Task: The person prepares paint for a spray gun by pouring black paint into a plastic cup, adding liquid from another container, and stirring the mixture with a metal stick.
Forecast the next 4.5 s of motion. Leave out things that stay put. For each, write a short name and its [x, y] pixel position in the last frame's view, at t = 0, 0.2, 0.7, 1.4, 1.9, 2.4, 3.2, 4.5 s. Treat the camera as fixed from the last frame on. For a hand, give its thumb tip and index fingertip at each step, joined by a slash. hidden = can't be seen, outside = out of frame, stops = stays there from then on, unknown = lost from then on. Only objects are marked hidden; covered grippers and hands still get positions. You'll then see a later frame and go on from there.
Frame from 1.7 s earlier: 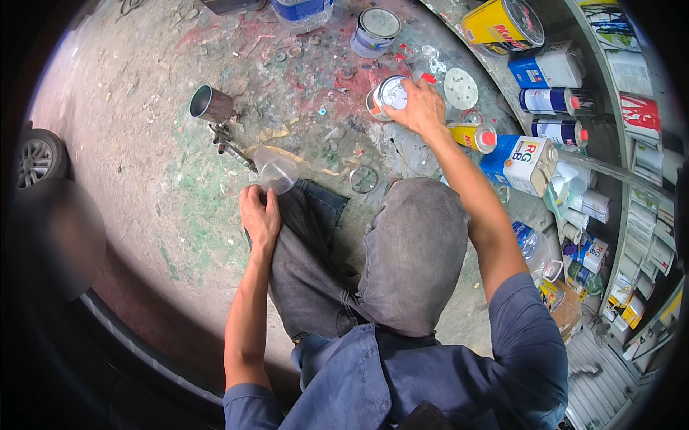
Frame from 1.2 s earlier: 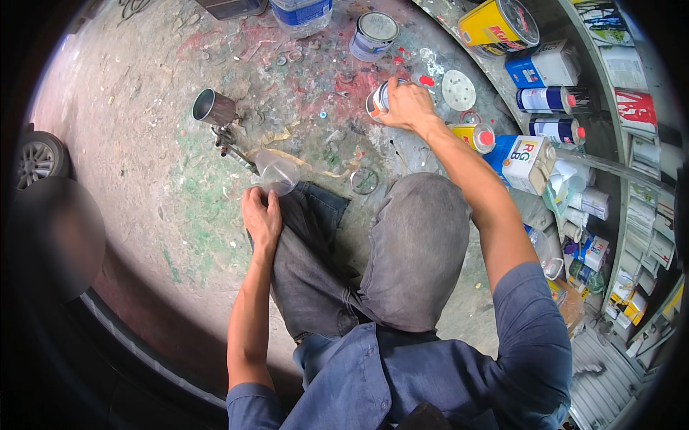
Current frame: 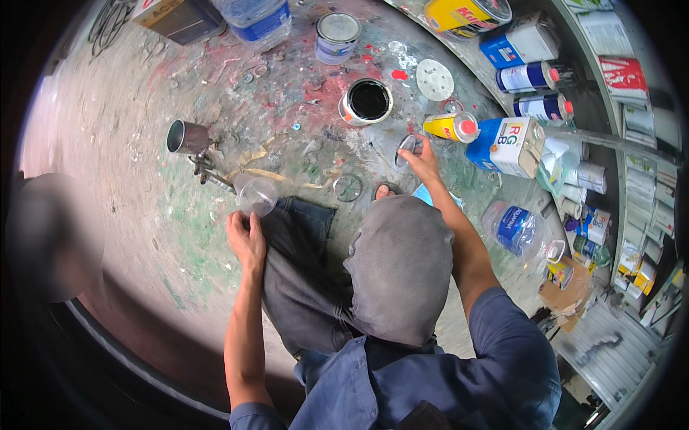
clear plastic cup: [256, 195] [251, 189] [294, 143] [258, 186] [283, 137] [272, 146] stops
left hand: [253, 214]/[246, 221] [248, 205]/[244, 212] [288, 160]/[289, 166] [250, 210]/[253, 215] [278, 154]/[278, 164] [235, 132]/[236, 138] [262, 129]/[244, 121] [286, 238]/[242, 214]
right hand: [400, 152]/[415, 135] [397, 152]/[418, 135] [377, 172]/[395, 144] [353, 123]/[389, 96] [377, 191]/[386, 176] [344, 49]/[326, 36] outside outside

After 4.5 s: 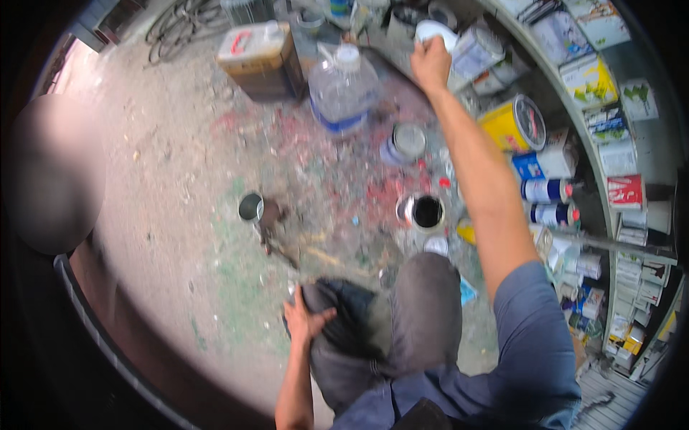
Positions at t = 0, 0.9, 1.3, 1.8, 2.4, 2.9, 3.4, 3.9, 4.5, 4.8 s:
flat metal stirring stick: hidden [402, 251] [358, 289] [401, 267] [465, 290] [455, 292] [459, 333] [460, 306] [492, 321] [477, 257]
blue face mask: [467, 291] [467, 291] [467, 291] [467, 291] [465, 291] [460, 295] [460, 281] [459, 289] [457, 271] [457, 271]
dark denim rag: [349, 302] [344, 292] [317, 306] [345, 302] stops
left hand: [334, 314]/[294, 285] [362, 299]/[347, 298] [333, 313]/[309, 316] [377, 300]/[370, 292] [442, 285]/[435, 276] [450, 283]/[453, 284] [446, 273]/[447, 271] [451, 280]/[454, 282] [445, 298]/[437, 284] [337, 306]/[328, 290]
right hand: [416, 45]/[425, 47] [425, 275]/[425, 255] [387, 300]/[381, 297] [424, 286]/[422, 286] [463, 316]/[459, 319] [456, 307]/[450, 310] [460, 351]/[457, 354] [458, 341]/[462, 324] [497, 350]/[499, 340] [503, 276]/[502, 269]

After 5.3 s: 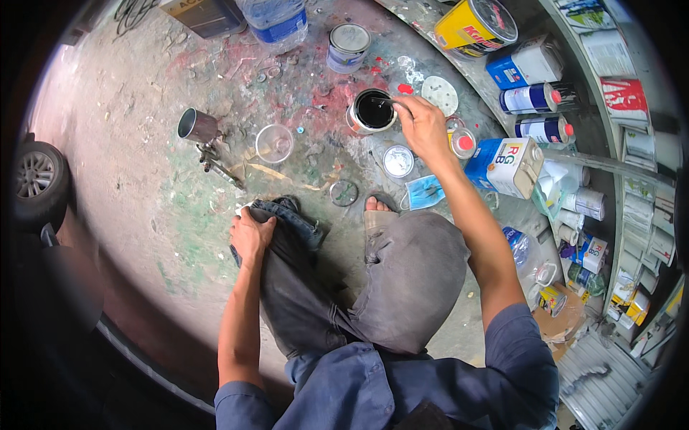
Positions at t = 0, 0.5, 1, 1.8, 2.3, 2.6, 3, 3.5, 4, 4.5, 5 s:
clear plastic cup: [274, 143] [274, 143] [274, 143] [274, 143] [282, 139] [296, 133] [318, 126] [319, 103] [343, 84] [383, 93] [337, 113]
flat metal stirring stick: [390, 103] [399, 101] [406, 108] [405, 109] [398, 113] [405, 115] [401, 111] [426, 104] [439, 107] [416, 92] [332, 81]
right hand: [399, 107]/[397, 100] [410, 99]/[409, 97] [420, 101]/[418, 102] [419, 106]/[419, 106] [410, 115]/[408, 115] [404, 137]/[414, 131] [399, 124]/[409, 105] [440, 117]/[441, 97] [458, 123]/[461, 103] [428, 106]/[429, 85] [376, 99]/[355, 71]

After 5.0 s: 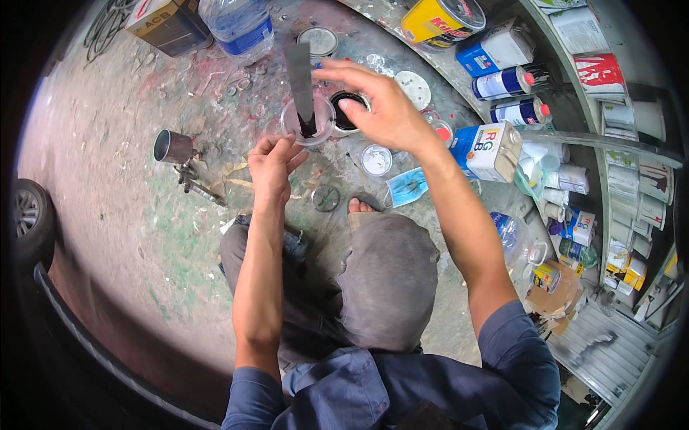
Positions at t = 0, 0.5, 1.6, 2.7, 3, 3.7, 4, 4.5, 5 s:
small can of black paint: [347, 112] [347, 115] [346, 99] [353, 99] [357, 100] [348, 105] [349, 111] stops
clear plastic cup: [308, 120] [280, 129] [306, 124] [315, 123] [315, 124] [289, 127] [284, 126] [313, 109] [334, 102]
flat metal stirring stick: [300, 88] [263, 102] [299, 91] [313, 90] [313, 91] [279, 101] [272, 97] [327, 77] [411, 91]
left hand: [289, 136]/[290, 139] [268, 149]/[269, 151] [303, 142]/[306, 148] [312, 143]/[312, 146] [312, 145]/[315, 149] [282, 147]/[283, 150] [274, 147]/[275, 149] [296, 127]/[297, 129] [313, 115]/[312, 119]
right hand: [346, 101]/[322, 76] [336, 140]/[366, 101] [341, 121]/[374, 73] [350, 122]/[384, 71] [351, 126]/[389, 76] [336, 126]/[366, 91] [335, 135]/[365, 100] [346, 78]/[358, 49] [434, 99]/[428, 94]

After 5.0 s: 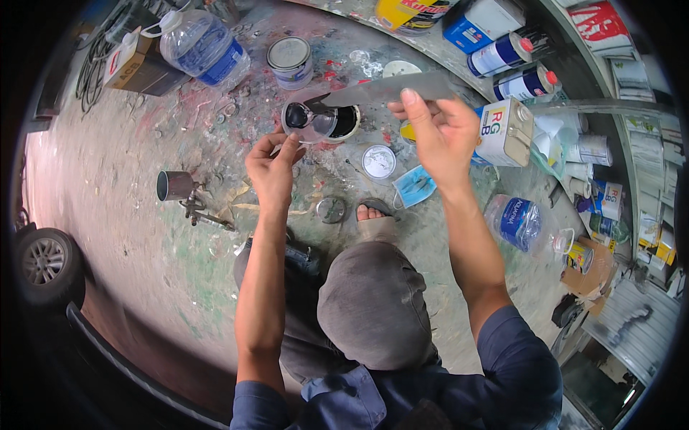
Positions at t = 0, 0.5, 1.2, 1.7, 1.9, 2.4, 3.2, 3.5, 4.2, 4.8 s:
clear plastic cup: [310, 116] [315, 116] [310, 109] [305, 102] [308, 100] [320, 100] [295, 107] [297, 105] [301, 108] [271, 151]
flat metal stirring stick: [379, 91] [357, 119] [419, 113] [399, 128] [383, 129] [381, 132] [357, 113] [355, 114] [351, 108] [346, 105]
left hand: [292, 134]/[294, 137] [298, 137]/[299, 142] [301, 128]/[300, 134] [318, 125]/[316, 129] [323, 130]/[320, 131] [327, 138]/[325, 143] [309, 127]/[305, 134] [308, 123]/[305, 129] [298, 123]/[299, 131] [263, 170]/[263, 174]
right hand: [406, 95]/[400, 89] [369, 128]/[365, 121] [464, 133]/[455, 124] [419, 138]/[415, 131] [397, 139]/[398, 141] [390, 142]/[392, 139] [363, 116]/[366, 122] [356, 118]/[363, 121] [351, 114]/[359, 116] [350, 107]/[357, 112]

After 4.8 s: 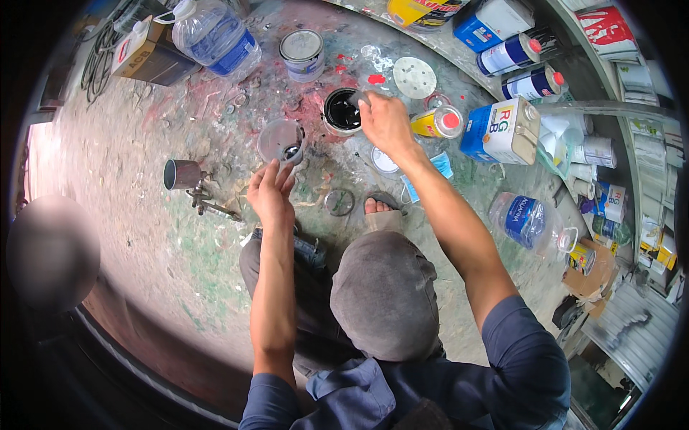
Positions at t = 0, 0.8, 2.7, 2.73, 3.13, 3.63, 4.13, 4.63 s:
clear plastic cup: [281, 142] [287, 170] stops
left hand: [273, 161]/[272, 165] [276, 188]/[277, 190] stops

